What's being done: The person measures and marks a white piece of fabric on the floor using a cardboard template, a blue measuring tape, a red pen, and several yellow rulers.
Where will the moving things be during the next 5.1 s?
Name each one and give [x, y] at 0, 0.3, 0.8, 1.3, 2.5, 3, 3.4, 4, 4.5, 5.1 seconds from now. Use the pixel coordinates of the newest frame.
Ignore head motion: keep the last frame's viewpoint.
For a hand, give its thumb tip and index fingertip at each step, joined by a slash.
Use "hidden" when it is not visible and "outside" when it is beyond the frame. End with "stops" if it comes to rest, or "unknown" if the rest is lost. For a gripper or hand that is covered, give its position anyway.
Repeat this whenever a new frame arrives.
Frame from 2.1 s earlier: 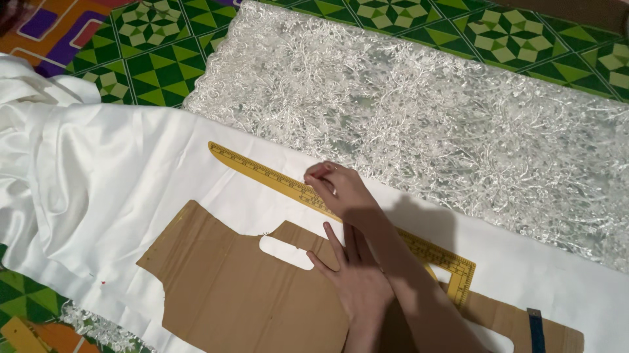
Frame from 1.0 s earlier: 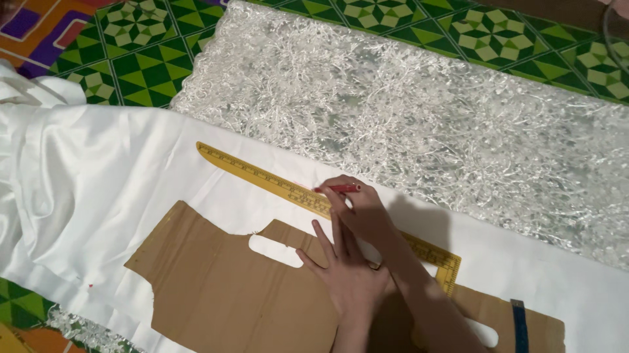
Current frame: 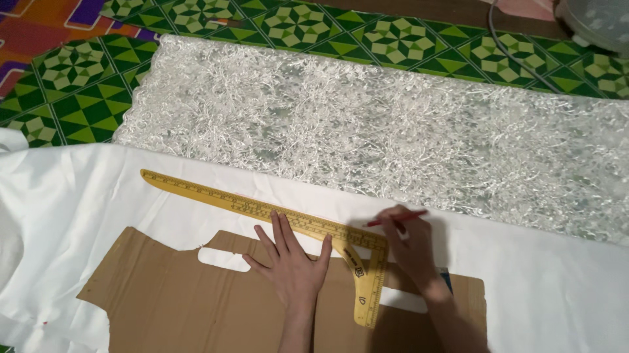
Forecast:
yellow L-shaped ruler: [295, 221] [295, 221] [295, 221] [302, 235] outside outside outside outside outside hidden
red pen: [397, 218] [409, 304] [395, 338] [397, 348] outside outside outside outside outside outside
left hand: [328, 238]/[278, 215] [325, 240]/[282, 216] [309, 245]/[289, 225] [291, 232]/[296, 220] outside outside outside outside outside outside
right hand: [384, 217]/[380, 220] [395, 290]/[393, 285] [389, 333]/[394, 315] [390, 346]/[394, 329] outside/[389, 348] outside outside/[386, 350] outside outside outside

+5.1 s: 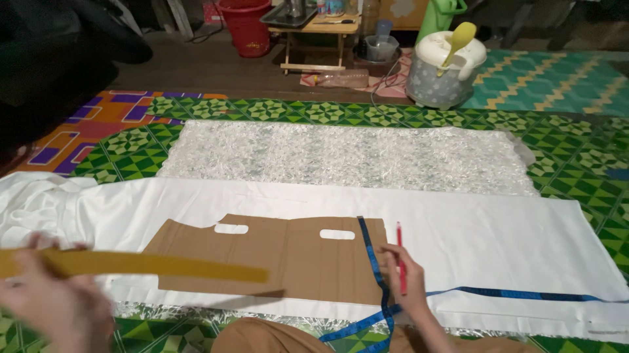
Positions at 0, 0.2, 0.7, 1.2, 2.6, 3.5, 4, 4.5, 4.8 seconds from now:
yellow curved ruler: [84, 262] [176, 237] [366, 263] [376, 233] [342, 184] [345, 182] [345, 181] stops
red pen: [401, 259] [371, 264] [399, 264] [404, 232] [365, 187] [375, 193] [376, 194] [376, 187] [370, 175]
left hand: [23, 256]/[13, 245] [168, 229]/[175, 227] [323, 260]/[327, 256] [336, 249]/[344, 247] [342, 201]/[334, 186] stops
right hand: [386, 255]/[382, 248] [353, 276]/[356, 258] [386, 275]/[388, 261] [405, 241]/[393, 227] [360, 191]/[357, 184] [371, 200]/[368, 189] [372, 202]/[369, 191] [375, 191]/[370, 182] [369, 172]/[367, 171]

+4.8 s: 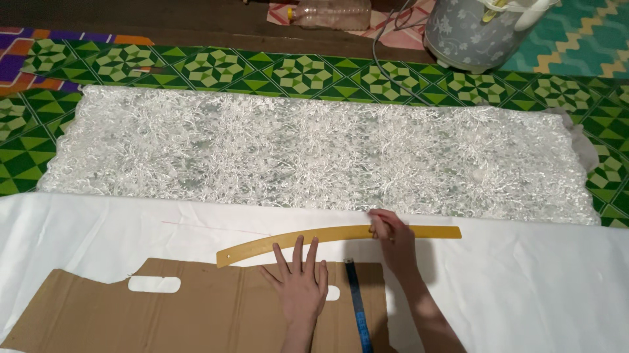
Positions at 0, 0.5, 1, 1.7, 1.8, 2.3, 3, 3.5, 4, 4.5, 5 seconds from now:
red pen: [376, 224] [378, 209] [365, 214] [360, 209] [339, 216] [325, 214] [276, 229] [324, 214] [287, 225] [376, 211] [413, 224]
left hand: [321, 262]/[313, 238] [321, 262]/[313, 237] [322, 261]/[312, 237] [321, 261]/[311, 237] [322, 261]/[312, 236] [321, 261]/[312, 235] [324, 268]/[303, 240] [323, 261]/[311, 236] [323, 276]/[306, 242] [322, 260]/[312, 235] [321, 261]/[312, 237]
right hand: [375, 218]/[371, 214] [368, 213]/[371, 219] [357, 216]/[362, 217] [352, 214]/[352, 213] [335, 215]/[334, 215] [317, 220]/[316, 212] [272, 237]/[271, 232] [314, 218]/[318, 219] [279, 232]/[280, 229] [361, 210]/[360, 214] [403, 218]/[402, 217]

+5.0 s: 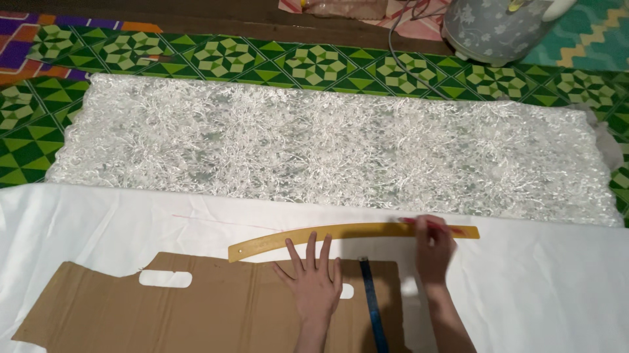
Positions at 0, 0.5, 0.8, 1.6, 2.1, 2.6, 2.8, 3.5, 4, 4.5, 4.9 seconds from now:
yellow curved ruler: [352, 230] [352, 230] [359, 241] [433, 233] [437, 234] [360, 251] [341, 253] [318, 242] [320, 241] [323, 241] [325, 241]
red pen: [432, 226] [365, 322] [363, 323] [355, 287] [362, 315] stops
left hand: [335, 260]/[327, 235] [333, 265]/[326, 240] [339, 265]/[333, 241] [410, 257]/[406, 235] [366, 242]/[376, 229] [304, 270]/[307, 255] [288, 273]/[291, 255] [259, 268]/[267, 245] [258, 267]/[269, 244] [263, 269]/[273, 246] [306, 269]/[318, 247]
right hand: [422, 219]/[420, 217] [362, 315]/[360, 303] [362, 316]/[358, 304] [358, 311]/[368, 295] [359, 318]/[357, 302] stops

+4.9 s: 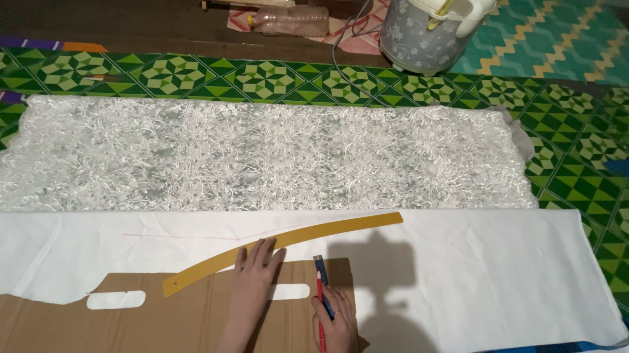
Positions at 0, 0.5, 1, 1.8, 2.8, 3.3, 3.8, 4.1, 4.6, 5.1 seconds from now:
yellow L-shaped ruler: hidden hidden hidden outside outside outside outside [168, 345] [355, 278] [368, 240]
yellow curved ruler: [280, 240] [251, 240] [162, 342] [184, 322] stops
red pen: [320, 312] [321, 313] [328, 312] [336, 332] outside outside outside outside [466, 305] [459, 260]
left hand: [265, 270]/[275, 247] [234, 268]/[249, 239] outside outside outside unknown
right hand: [320, 312]/[315, 297] [321, 316]/[316, 299] [325, 307]/[327, 298] [327, 334]/[325, 320] outside outside outside outside [437, 311]/[459, 292] [435, 265]/[450, 256]

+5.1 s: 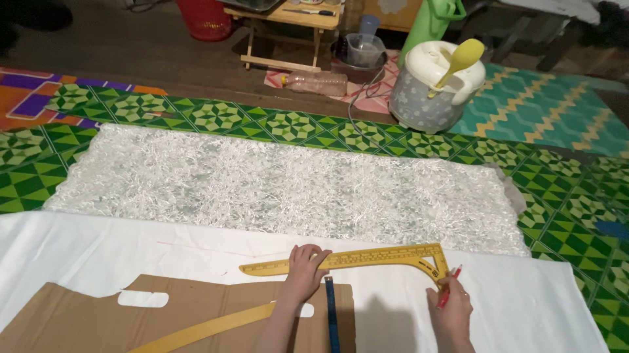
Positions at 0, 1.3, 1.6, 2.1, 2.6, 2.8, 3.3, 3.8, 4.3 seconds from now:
yellow L-shaped ruler: [369, 257] [371, 241] stops
red pen: [449, 287] [456, 278] [455, 276] [455, 275] [456, 271] [456, 271] [455, 270] [457, 270] [459, 278]
left hand: [326, 271]/[329, 252] [346, 270]/[339, 250] stops
right hand: [428, 291]/[441, 283] [441, 278]/[450, 273] [441, 275]/[449, 272] [441, 274]/[449, 270] [441, 272]/[449, 267] [441, 271]/[449, 267] [440, 270]/[449, 266] [441, 271]/[450, 266] [442, 278]/[451, 273]

